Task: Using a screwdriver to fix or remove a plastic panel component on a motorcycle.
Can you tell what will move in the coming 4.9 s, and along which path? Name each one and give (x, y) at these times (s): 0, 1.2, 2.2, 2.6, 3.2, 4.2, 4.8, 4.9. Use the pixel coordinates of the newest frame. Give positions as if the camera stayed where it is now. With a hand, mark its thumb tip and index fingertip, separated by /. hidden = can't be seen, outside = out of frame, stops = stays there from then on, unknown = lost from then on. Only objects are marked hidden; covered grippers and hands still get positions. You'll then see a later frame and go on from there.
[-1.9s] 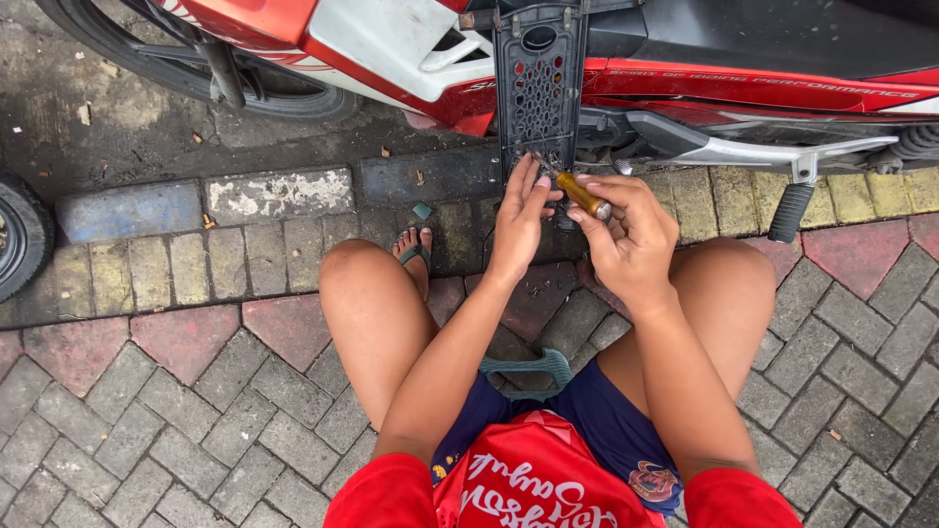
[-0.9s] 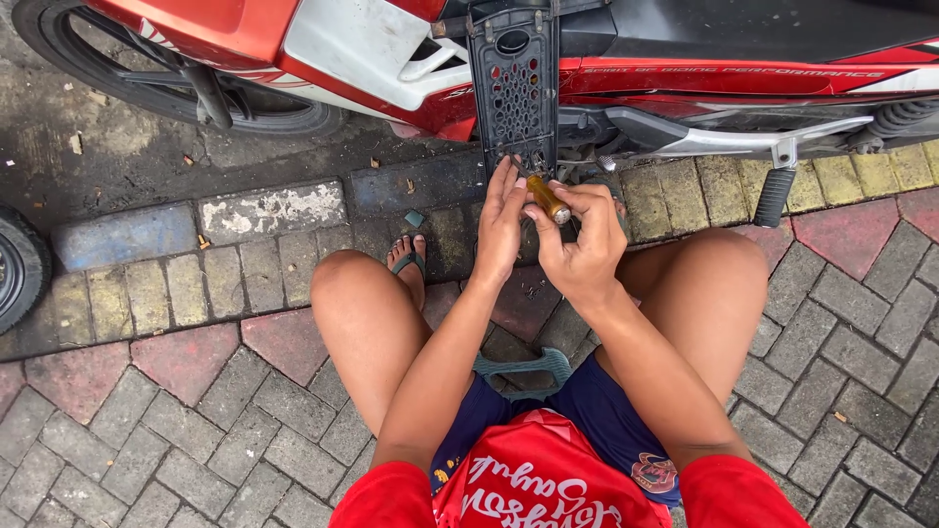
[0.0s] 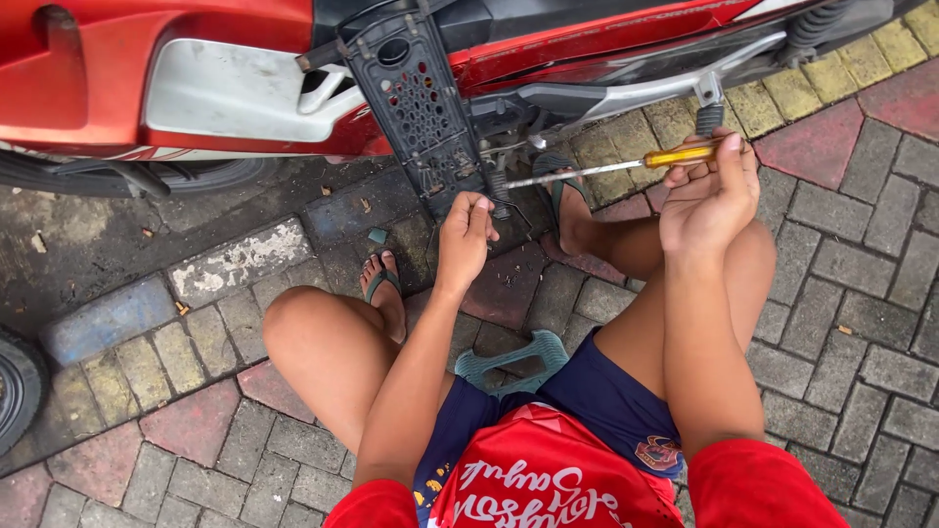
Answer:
amber-handled screwdriver: (638, 163) (700, 170) (692, 167) (683, 179) (642, 177) (642, 157) stops
left hand: (480, 202)/(492, 211) (493, 186)/(501, 181) (484, 189)/(470, 165) (538, 218)/(530, 226) (512, 296)/(510, 297) (516, 280)/(523, 271) (497, 266)/(499, 265) (495, 277)/(493, 283)
right hand: (737, 140)/(721, 139) (802, 155)/(791, 157) (789, 149)/(779, 151) (716, 162)/(726, 160) (646, 179)/(659, 164) (658, 164)/(677, 147) stops

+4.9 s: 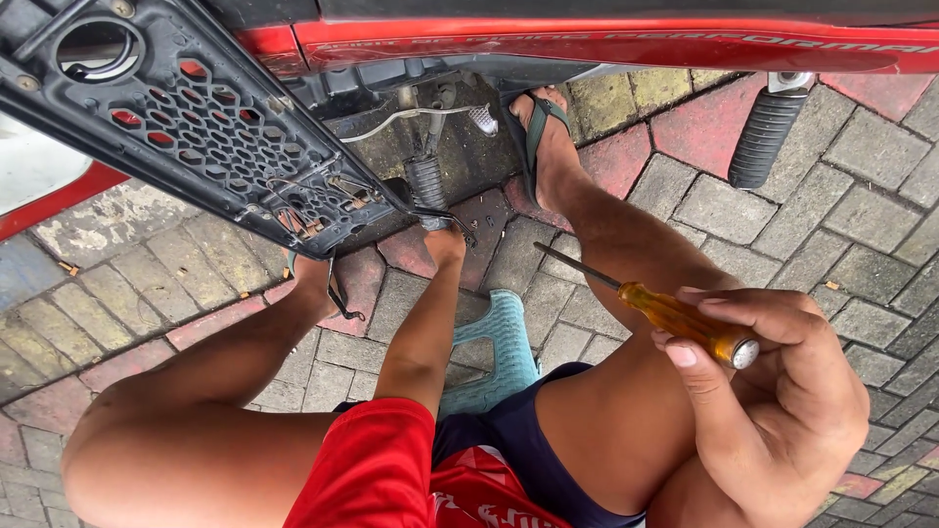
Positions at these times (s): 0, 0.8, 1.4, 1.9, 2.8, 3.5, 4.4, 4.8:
amber-handled screwdriver: (647, 301) (638, 297) (644, 295) (632, 282) (502, 222) (494, 216) (499, 216) (474, 239)
left hand: (451, 224)/(449, 230) (477, 243)/(463, 229) (472, 232)/(465, 226) (464, 231)/(466, 231) (468, 246)/(470, 240) (448, 253)/(452, 249) (444, 257)/(448, 254) (442, 262)/(444, 263)
right hand: (671, 339)/(716, 313) (660, 335)/(706, 309) (668, 327)/(709, 303) (658, 295)/(691, 280) (493, 222)/(505, 218) (491, 217)/(496, 219) (498, 222)/(506, 220) (463, 262)/(469, 253)

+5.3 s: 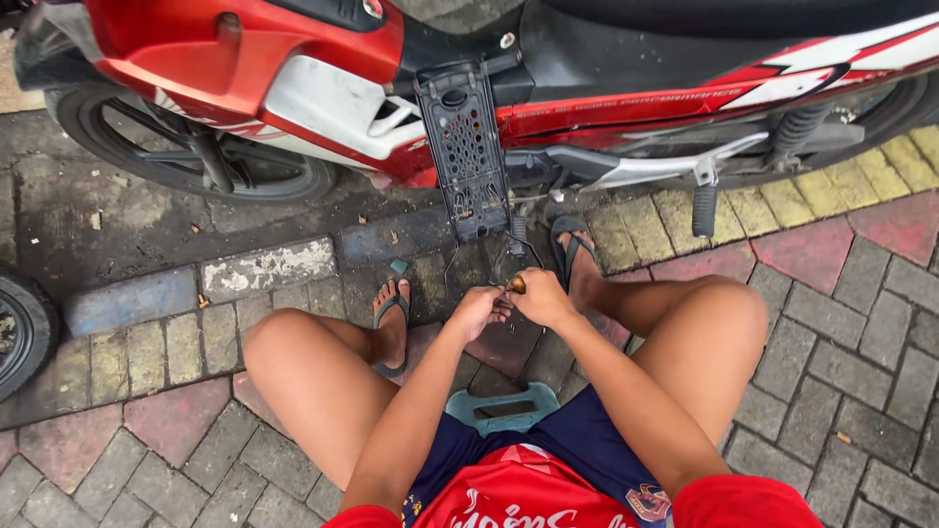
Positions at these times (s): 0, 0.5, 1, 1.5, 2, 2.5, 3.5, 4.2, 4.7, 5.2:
amber-handled screwdriver: (518, 285) (521, 269) (569, 179) (546, 153) (559, 135) (560, 143) (556, 140) (548, 146) (552, 139) (553, 138)
small metal clip: (503, 295) (503, 273) (532, 186) (516, 168) (522, 155) (516, 161) (513, 160) (516, 168) stops
left hand: (503, 286)/(513, 299) (500, 276)/(502, 273) (445, 188)/(451, 195) (465, 182)/(472, 178) (489, 169)/(502, 169) (499, 163)/(505, 167) (504, 167)/(511, 173) (511, 172)/(520, 176) (513, 178)/(523, 174) (506, 173)/(514, 171)
right hand: (511, 296)/(517, 292) (507, 277)/(502, 269) (542, 185)/(535, 175) (526, 160)/(520, 153) (535, 151)/(527, 141) (534, 159)/(525, 147) (527, 154)/(524, 144) (523, 161)/(520, 154) (527, 153)/(525, 155) (523, 153)/(522, 163)

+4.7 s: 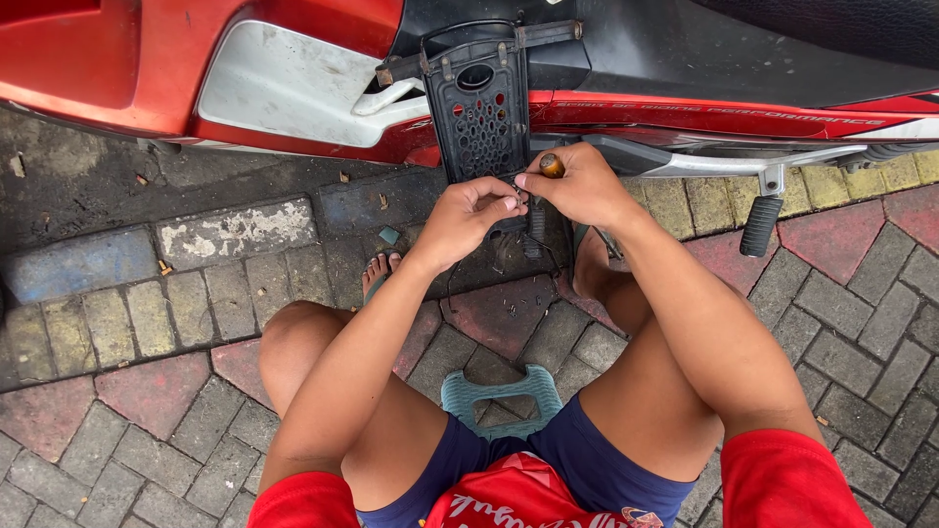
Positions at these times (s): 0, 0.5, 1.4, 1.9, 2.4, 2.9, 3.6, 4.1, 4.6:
small metal clip: (521, 195) (518, 191) (517, 172) (512, 180) stops
left hand: (511, 201)/(521, 198) (505, 195)/(513, 194) (499, 182)/(504, 175) (502, 185)/(504, 176) (498, 176)/(501, 166) (501, 182)/(504, 170) (503, 190)/(507, 181) (491, 192)/(504, 188) (496, 193)/(500, 185)
right hand: (527, 178)/(525, 180) (524, 178)/(522, 187) (535, 171)/(530, 159) (526, 185)/(518, 175) (526, 180)/(519, 166) (524, 183)/(517, 170) (521, 192)/(514, 182) (528, 183)/(519, 176) (526, 180)/(520, 172)

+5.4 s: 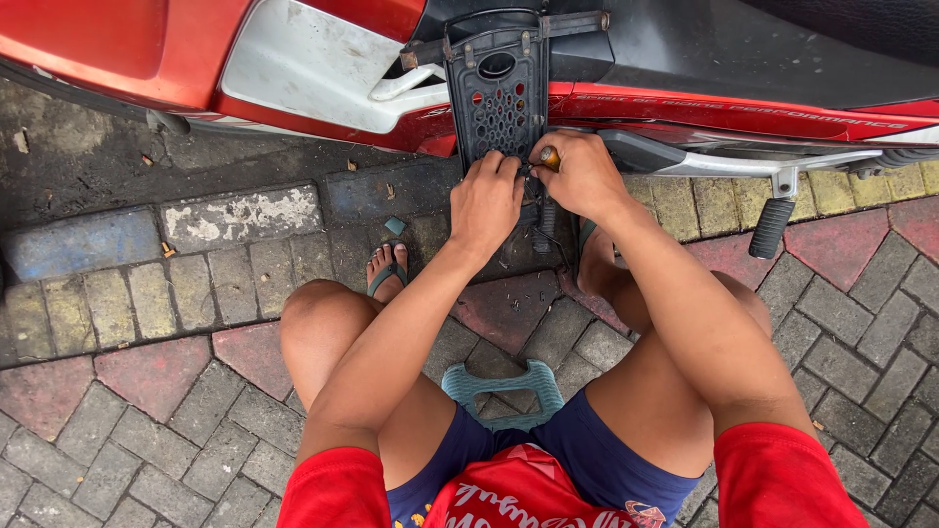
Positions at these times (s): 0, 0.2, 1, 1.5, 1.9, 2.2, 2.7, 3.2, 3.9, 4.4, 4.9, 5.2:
amber-handled screwdriver: (550, 158) (550, 161) (581, 184) (579, 189) (586, 190) (598, 196) (580, 190) (580, 188) (581, 191) (586, 170) (587, 190) (586, 189)
left hand: (520, 179)/(515, 164) (523, 179)/(519, 165) (482, 169)/(484, 159) stops
right hand: (537, 167)/(533, 157) (538, 169)/(535, 159) (524, 182)/(528, 160) (523, 184)/(532, 170) (520, 179)/(536, 169) (544, 185)/(550, 165) (530, 181)/(528, 162) (542, 176)/(541, 162) (533, 173)/(542, 168) (565, 163)/(572, 150) (540, 180)/(540, 159) (542, 179)/(539, 163)

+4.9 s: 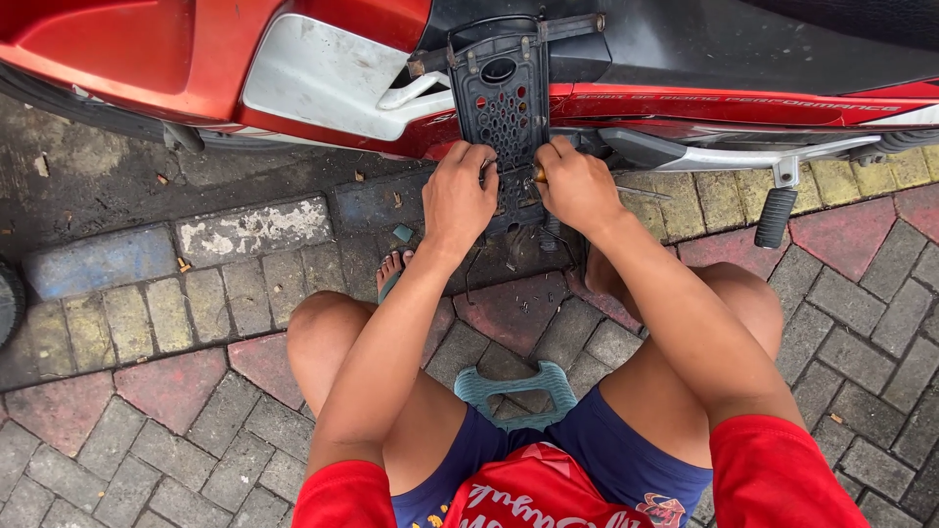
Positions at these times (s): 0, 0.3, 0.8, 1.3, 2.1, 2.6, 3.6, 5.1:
amber-handled screwdriver: (590, 183) (589, 183) (588, 179) (588, 184) (589, 181) (613, 185) (573, 176) (564, 176)
right hand: (544, 176)/(542, 155) (546, 175)/(542, 159) (539, 174)/(540, 161) (536, 176)/(546, 162) (542, 170)/(557, 176) (562, 178)/(557, 154) (551, 172)/(547, 155) (552, 179)/(542, 161)

